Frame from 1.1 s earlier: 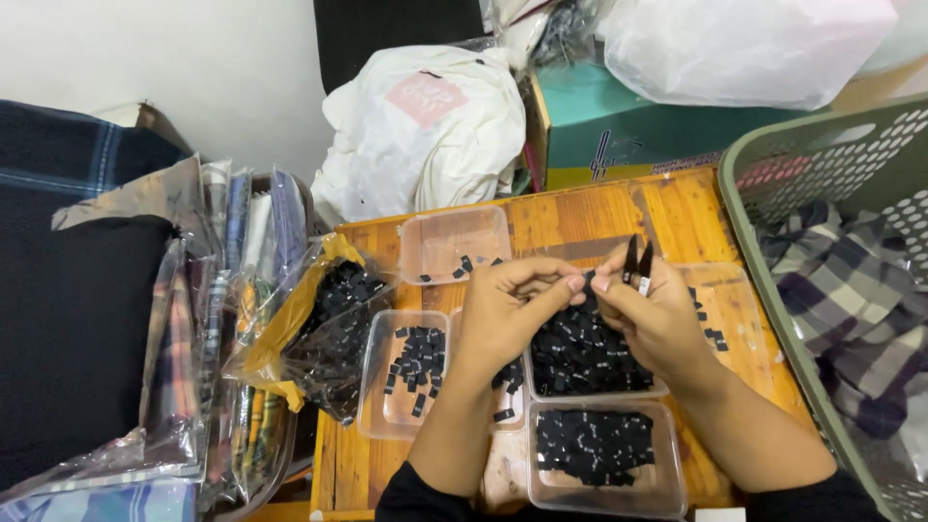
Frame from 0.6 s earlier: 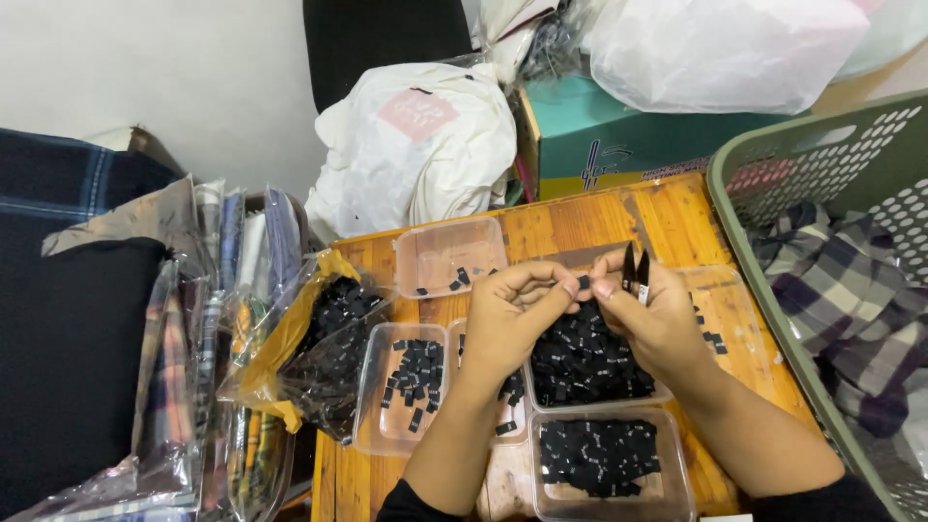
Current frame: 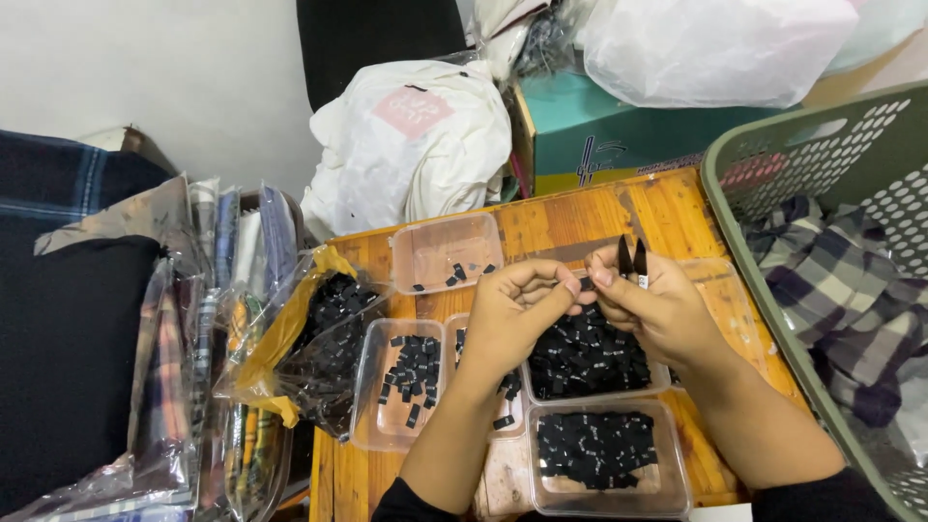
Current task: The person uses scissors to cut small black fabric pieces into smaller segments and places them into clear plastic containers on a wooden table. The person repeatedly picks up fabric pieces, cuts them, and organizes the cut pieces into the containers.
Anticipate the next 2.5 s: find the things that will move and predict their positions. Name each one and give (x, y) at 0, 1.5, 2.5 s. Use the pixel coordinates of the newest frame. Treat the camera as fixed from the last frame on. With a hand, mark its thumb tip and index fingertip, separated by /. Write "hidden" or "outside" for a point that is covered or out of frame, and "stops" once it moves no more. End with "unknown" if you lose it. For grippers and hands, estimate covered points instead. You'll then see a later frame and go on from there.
black thread snip scissors: (634, 268) (603, 302) (651, 285)
right hand: (598, 272)/(587, 272) (599, 263)/(594, 316) (605, 283)/(611, 281)

